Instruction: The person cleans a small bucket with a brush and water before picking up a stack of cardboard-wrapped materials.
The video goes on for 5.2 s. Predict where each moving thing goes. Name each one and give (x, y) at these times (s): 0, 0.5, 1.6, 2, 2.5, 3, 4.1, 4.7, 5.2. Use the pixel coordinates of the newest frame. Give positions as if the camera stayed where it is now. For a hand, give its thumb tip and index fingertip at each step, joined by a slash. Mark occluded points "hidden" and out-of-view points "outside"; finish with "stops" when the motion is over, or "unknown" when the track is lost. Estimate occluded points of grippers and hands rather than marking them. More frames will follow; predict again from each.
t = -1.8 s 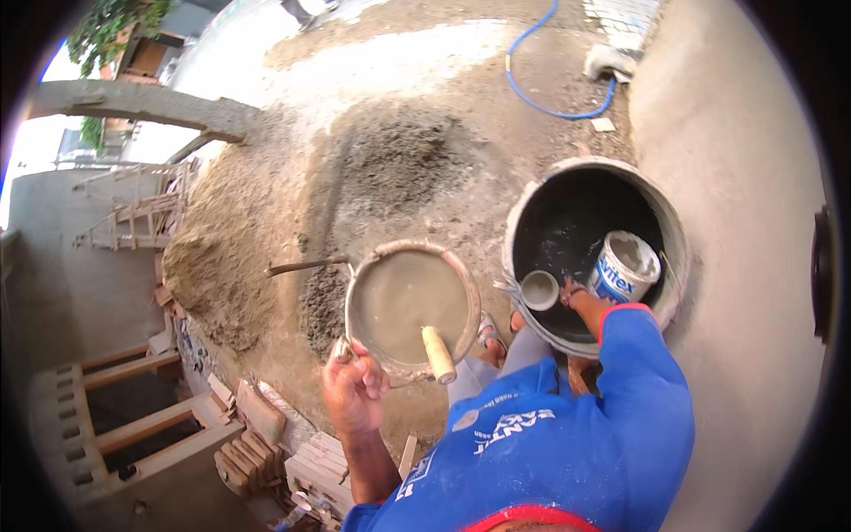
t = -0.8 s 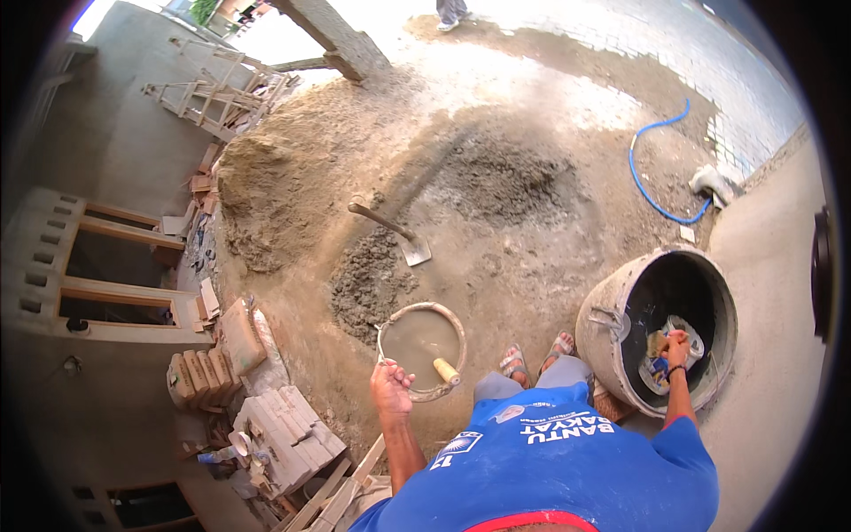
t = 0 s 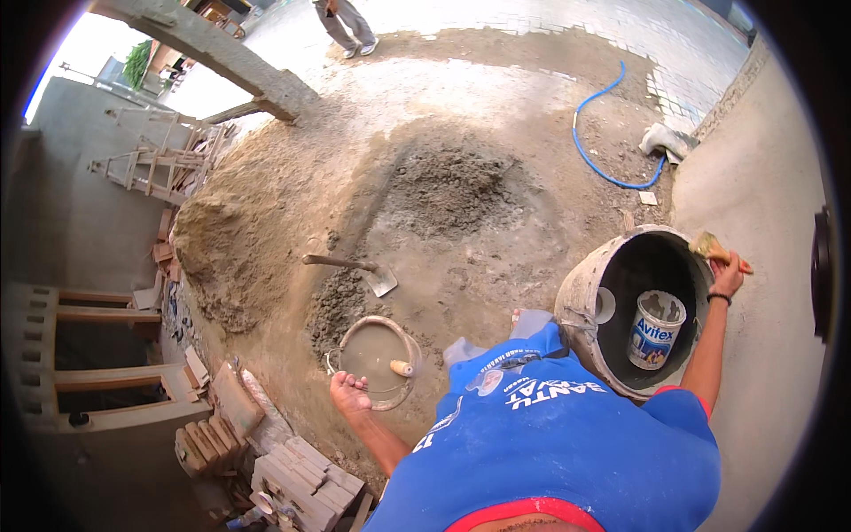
small cement-stained bucket: (376, 363) (377, 283) (410, 123) (412, 86) (392, 62) (393, 29) (421, 7) (450, 26) (465, 36)
wooden-handled trowel: (399, 367) (396, 290) (425, 132) (428, 91) (406, 63) (400, 32) (424, 8) (451, 29) (463, 40)
paintbrush with orange-tipped handle: (718, 254) (660, 211) (643, 162) (552, 21) (563, 58) (547, 48) (509, 44) (505, 64) (502, 49)
left hand: (339, 372)/(342, 376) (338, 289)/(340, 291) (372, 133)/(384, 137) (380, 94)/(392, 96) (379, 66)/(384, 67) (374, 31)/(379, 33) (418, 5)/(419, 7) (453, 23)/(453, 26) (468, 31)/(468, 34)
right hand: (733, 251)/(728, 252) (669, 198)/(668, 201) (639, 149)/(639, 155) (551, 19)/(552, 18) (559, 53)/(560, 55) (545, 43)/(547, 46) (510, 42)/(513, 44) (506, 62)/(510, 64) (501, 48)/(505, 49)

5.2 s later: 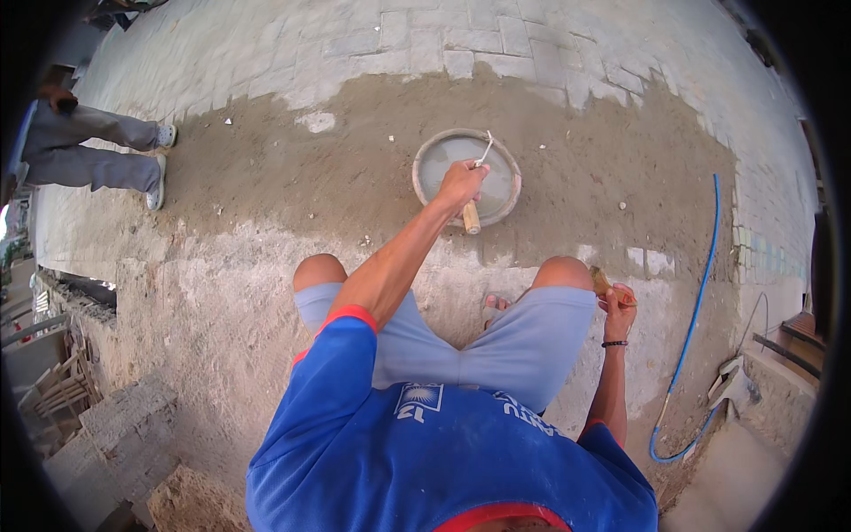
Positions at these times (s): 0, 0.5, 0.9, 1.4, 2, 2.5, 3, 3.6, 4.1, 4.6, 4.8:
wooden-handled trowel: (469, 214) (467, 207) (454, 205) (450, 193) (453, 205) (459, 195) (461, 198) (462, 174) (459, 173) (457, 180) (455, 196)
paintbrush with orange-tipped handle: (608, 287) (511, 180) (478, 190) (481, 184) (495, 176) (474, 194) (499, 162) (502, 167) (497, 191) (489, 153) (480, 183)
left hand: (486, 167)/(483, 177) (472, 160)/(475, 165) (435, 149)/(429, 142) (459, 204)/(454, 198) (445, 226)/(436, 218) (446, 233)/(434, 215) (442, 233)/(437, 217) (453, 216)/(440, 196) (453, 213)/(439, 195) (452, 215)/(441, 197) (447, 223)/(436, 206)
right hand: (609, 290)/(614, 285) (514, 181)/(514, 173) (475, 181)/(475, 190) (480, 184)/(478, 180) (489, 175)/(489, 172) (474, 198)/(469, 192) (496, 166)/(494, 161) (502, 166)/(501, 161) (498, 187)/(497, 183) (489, 159)/(487, 153) (485, 188)/(480, 183)

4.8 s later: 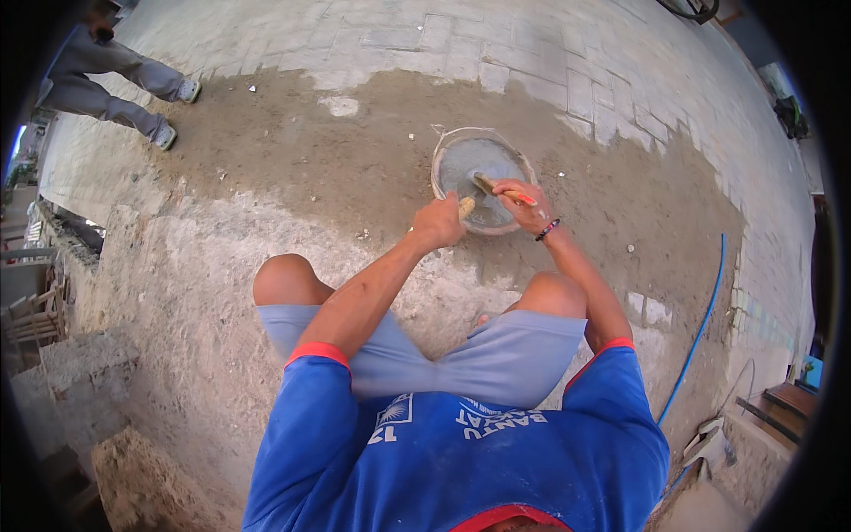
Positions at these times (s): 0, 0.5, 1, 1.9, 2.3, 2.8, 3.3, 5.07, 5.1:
wooden-handled trowel: (471, 199) (474, 197) (475, 186) (454, 197) (463, 193) (462, 199) (461, 178) stops
paintbrush with orange-tipped handle: (500, 190) (559, 176) (538, 173) (512, 177) (520, 186) (497, 180) (524, 180) (480, 248) (481, 251)
left hand: (457, 226)/(449, 206) (458, 210)/(456, 215) (452, 202)/(459, 217) (440, 209)/(439, 218) (451, 210)/(448, 214) (451, 222)/(450, 219) (449, 195)/(455, 205) (462, 204)/(457, 200) (465, 205)/(459, 200)
right hand: (504, 196)/(499, 190) (553, 174)/(555, 168) (538, 178)/(536, 172) (508, 178)/(507, 172) (517, 178)/(515, 179) (497, 185)/(492, 179) (522, 180)/(521, 173) (479, 248)/(475, 243) (479, 251)/(474, 245)

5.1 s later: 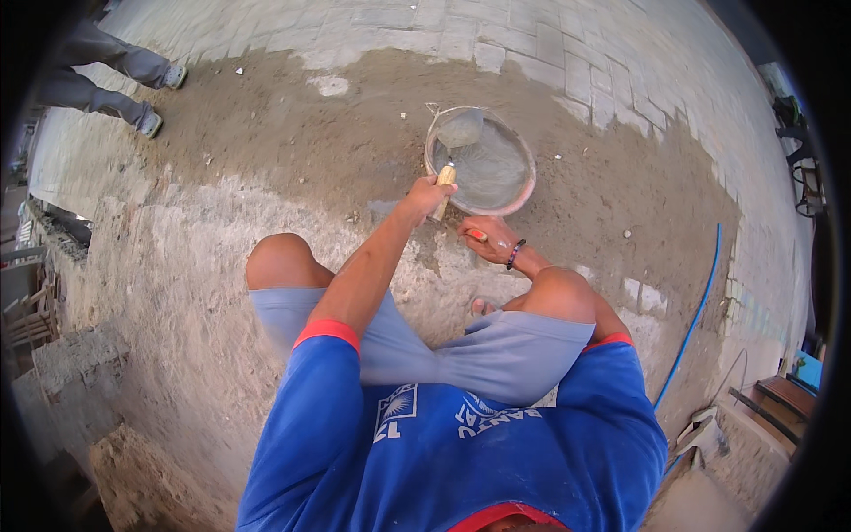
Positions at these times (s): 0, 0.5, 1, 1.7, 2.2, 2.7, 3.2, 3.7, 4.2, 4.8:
paintbrush with orange-tipped handle: (473, 234) (537, 164) (514, 200) (476, 181) (495, 164) (518, 168) (550, 202) (474, 167) (511, 161) (470, 155)
left hand: (456, 187)/(450, 182) (455, 191)/(439, 186) (457, 190)/(438, 184) (456, 189)/(448, 185) (460, 187)/(449, 186) (463, 187)/(451, 186) (453, 186)/(442, 184) (442, 187)/(438, 182) (440, 201)/(432, 195) (452, 198)/(453, 200)
right hand: (472, 234)/(467, 228) (538, 174)/(536, 171) (522, 207)/(518, 204) (480, 190)/(475, 189) (501, 166)/(495, 158) (514, 171)/(517, 166) (545, 208)/(545, 202) (479, 181)/(475, 177) (506, 165)/(509, 170) (460, 166)/(457, 167)

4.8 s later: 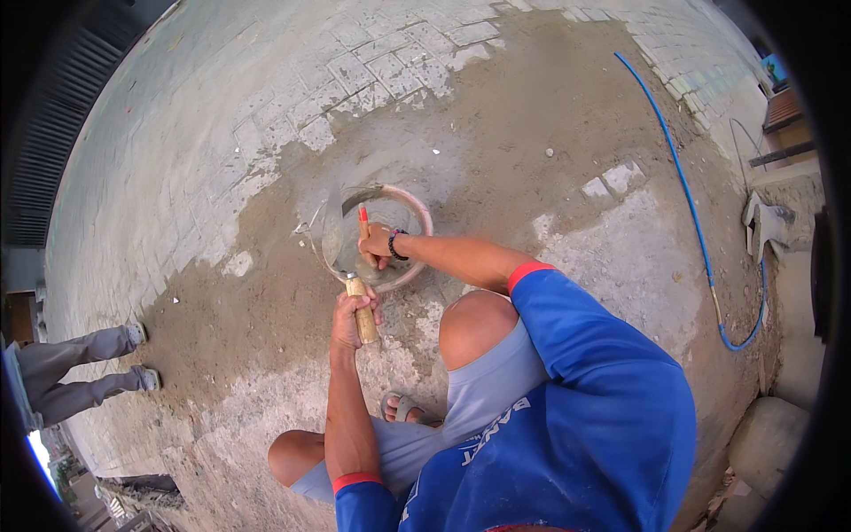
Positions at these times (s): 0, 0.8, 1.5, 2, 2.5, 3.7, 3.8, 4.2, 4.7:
wooden-handled trowel: (343, 270) (305, 257) (314, 229) (332, 266) (334, 302) (332, 285) (326, 287) (330, 275) (325, 269)
paintbrush with orange-tipped handle: (366, 233) (367, 241) (483, 195) (390, 191) (360, 239) (336, 243) (341, 223) (339, 240) (370, 229)
left hand: (364, 299)/(370, 295) (319, 257)/(324, 260) (334, 223)/(339, 227) (374, 271)/(370, 270) (362, 292)/(360, 293) (365, 284)/(358, 283) (358, 286)/(352, 286) (363, 278)/(354, 279) (360, 279)/(347, 281)
right hand: (366, 249)/(366, 251) (367, 253)/(369, 251) (477, 197)/(477, 190) (388, 196)/(384, 193) (351, 239)/(353, 240) (339, 249)/(333, 247) (342, 227)/(335, 224) (344, 246)/(337, 243) (369, 232)/(369, 231)

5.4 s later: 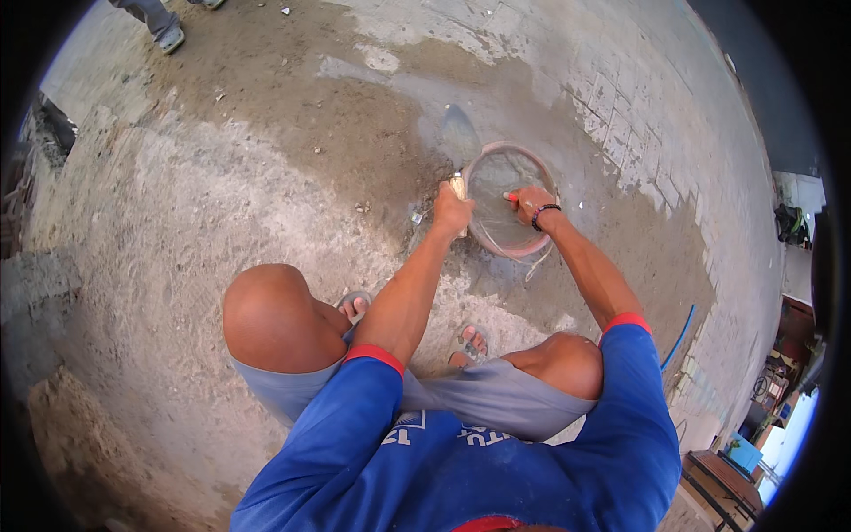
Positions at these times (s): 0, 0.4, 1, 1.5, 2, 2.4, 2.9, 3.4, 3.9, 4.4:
wooden-handled trowel: (457, 162) (454, 161) (449, 160) (453, 160) (446, 161) (448, 159) (445, 160) (440, 161) (433, 160) (417, 169)
paintbrush with orange-tipped handle: (519, 201) (533, 181) (496, 141) (588, 167) (518, 165) (490, 189) (516, 203) (517, 205) (526, 179) (484, 190)
left hand: (471, 202)/(452, 189) (466, 202)/(448, 191) (462, 201)/(446, 190) (467, 199)/(453, 188) (462, 195)/(448, 188) (461, 195)/(448, 189) (460, 195)/(447, 188) (461, 193)/(446, 188) (455, 188)/(445, 183) (445, 183)/(443, 186)
right hand: (518, 204)/(516, 203) (544, 187)/(538, 183) (493, 140)/(494, 137) (584, 160)/(584, 162) (513, 160)/(519, 155) (492, 204)/(487, 196) (518, 206)/(517, 207) (520, 207)/(520, 207) (525, 188)/(527, 191) (478, 207)/(475, 205)

